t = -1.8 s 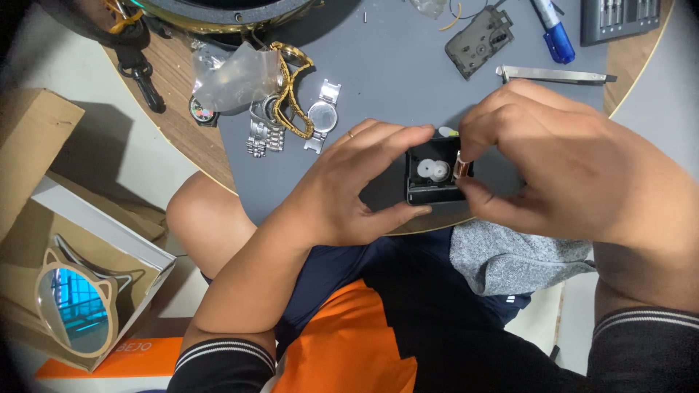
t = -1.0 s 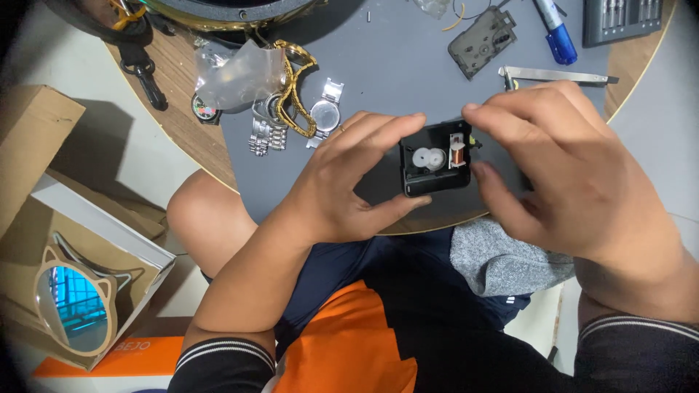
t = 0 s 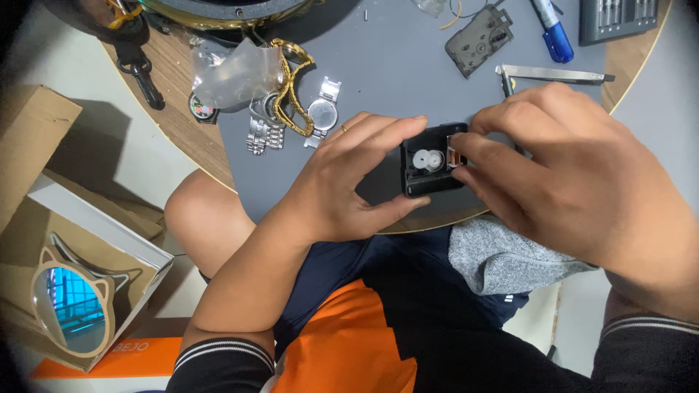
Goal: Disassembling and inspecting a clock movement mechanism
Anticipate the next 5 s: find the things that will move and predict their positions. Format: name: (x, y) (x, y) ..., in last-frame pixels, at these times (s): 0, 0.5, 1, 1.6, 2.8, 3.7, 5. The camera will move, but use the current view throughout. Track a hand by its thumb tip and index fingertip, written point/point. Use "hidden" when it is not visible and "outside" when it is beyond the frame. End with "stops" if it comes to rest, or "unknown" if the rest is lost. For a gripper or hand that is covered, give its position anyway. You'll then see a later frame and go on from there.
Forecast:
black clock movement case with white gears: (434, 160) (432, 160) (433, 161) (433, 163) (433, 166) (435, 170) (427, 189)
copper coil and circuit board assembly: (453, 155) (450, 153) (453, 154) (454, 157) (452, 159) (457, 168) (453, 193)
left hand: (418, 201)/(421, 125) (417, 199)/(421, 123) (419, 198)/(424, 124) (418, 203)/(422, 126) (421, 202)/(427, 134) (418, 205)/(428, 135) (407, 228)/(426, 146)
right hand: (471, 164)/(464, 148) (471, 166)/(459, 134) (468, 151)/(469, 131) (472, 143)/(470, 123) (465, 165)/(467, 160) (474, 187)/(463, 165) (511, 204)/(455, 189)

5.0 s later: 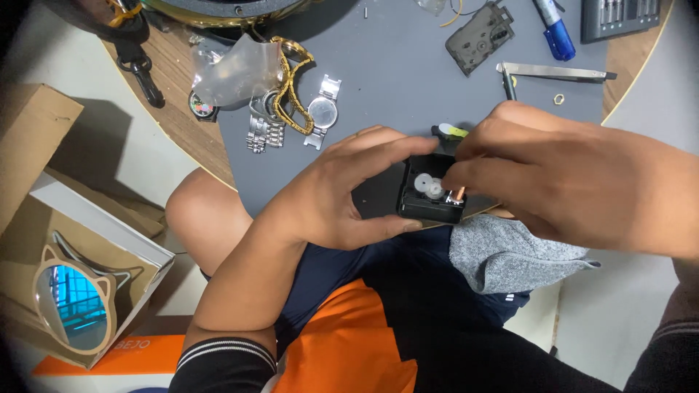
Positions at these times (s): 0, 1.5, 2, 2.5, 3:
right hand: (516, 205)/(459, 189) (474, 205)/(457, 200) (488, 194)/(459, 190) (512, 202)/(458, 203) (518, 203)/(463, 197)

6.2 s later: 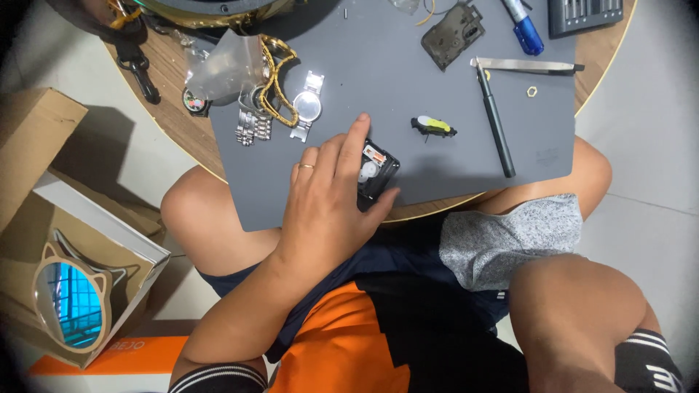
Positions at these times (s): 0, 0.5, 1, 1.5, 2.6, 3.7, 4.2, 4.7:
dark gray precision screwdriver: (496, 124) (496, 124) (496, 124) (498, 121) (499, 163) (479, 124) (491, 137) (486, 137)
left hand: (386, 192)/(361, 118) (389, 190)/(364, 125) (387, 186)/(363, 128) (388, 186)/(365, 131) (387, 187)/(372, 139) stops

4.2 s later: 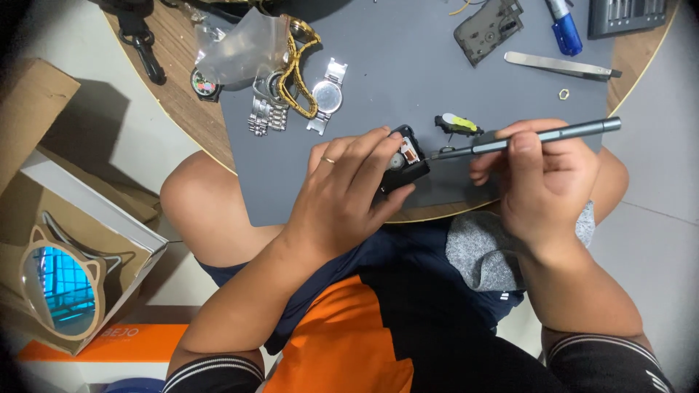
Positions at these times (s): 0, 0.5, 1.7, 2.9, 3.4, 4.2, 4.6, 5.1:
dark gray precision screwdriver: (524, 139) (521, 139) (514, 130) (519, 137) (530, 162) (529, 172) (508, 204) (516, 177)
right hand: (522, 133)/(506, 132) (513, 133)/(500, 132) (516, 123)/(496, 129) (523, 127)/(501, 134) (522, 155)/(515, 145) (521, 171)/(511, 156) (485, 194)/(495, 182) (502, 177)/(501, 163)

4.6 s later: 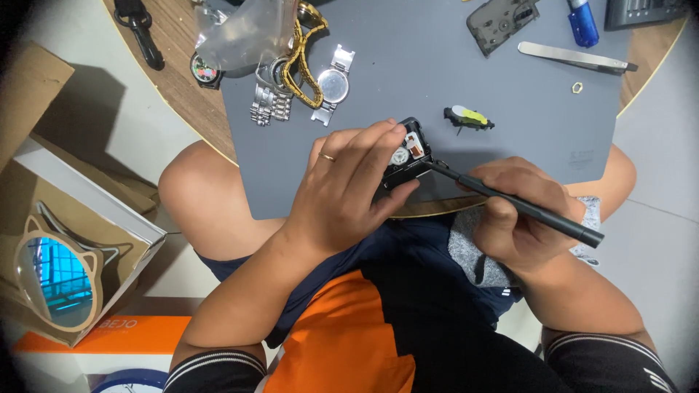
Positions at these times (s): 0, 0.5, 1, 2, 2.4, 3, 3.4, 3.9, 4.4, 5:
black clock movement case with white gears: (405, 154) (406, 155) (407, 154) (409, 156) (409, 155) (409, 155) (410, 157) (401, 158) (412, 164) (419, 171)
dark gray precision screwdriver: (516, 203) (524, 176) (521, 186) (527, 148) (546, 181) (537, 147) (525, 136) (509, 136) stops
left hand: (413, 179)/(401, 127) (414, 181)/(403, 130) (414, 181)/(402, 132) (416, 185)/(404, 135) (415, 182)/(407, 136) (416, 183)/(408, 137) (417, 185)/(407, 134) (409, 183)/(406, 126) (402, 157)/(408, 138) (406, 154)/(402, 141)
right hand: (490, 193)/(501, 181) (509, 176)/(507, 161) (500, 178)/(503, 168) (534, 142)/(510, 140) (530, 176)/(527, 160) (538, 144)/(517, 137) (532, 127)/(506, 129) (507, 130)/(488, 132) (499, 131)/(483, 133) (498, 132)/(482, 134)

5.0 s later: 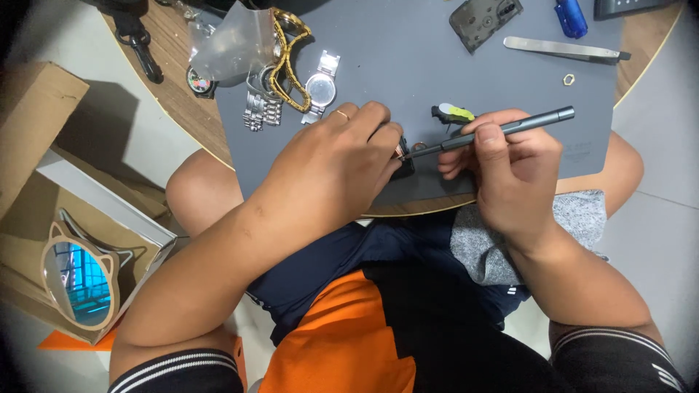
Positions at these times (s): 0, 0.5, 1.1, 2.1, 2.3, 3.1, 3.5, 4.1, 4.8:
copper coil and circuit board assembly: (400, 150) (397, 147) (396, 160) (407, 155) (408, 151) (415, 125) (410, 119) (439, 105) (425, 90)
dark gray precision screwdriver: (494, 132) (490, 132) (489, 132) (497, 128) (506, 125) (669, 40) (665, 8) (639, 3) (515, 67)
left hand: (390, 151)/(386, 138) (391, 167)/(386, 141) (389, 187)/(396, 138) (397, 160)/(406, 142) (400, 156)/(411, 141) (414, 143)/(417, 119) (407, 136)/(410, 114) (435, 130)/(442, 99) (402, 99)/(425, 73)
right hand: (483, 126)/(468, 129) (478, 125)/(466, 130) (474, 127)/(462, 133) (496, 119)/(476, 126) (507, 116)/(485, 121) (674, 17)/(645, 33) (692, 7)/(631, 1) (584, 25)/outside (525, 88)/(529, 57)

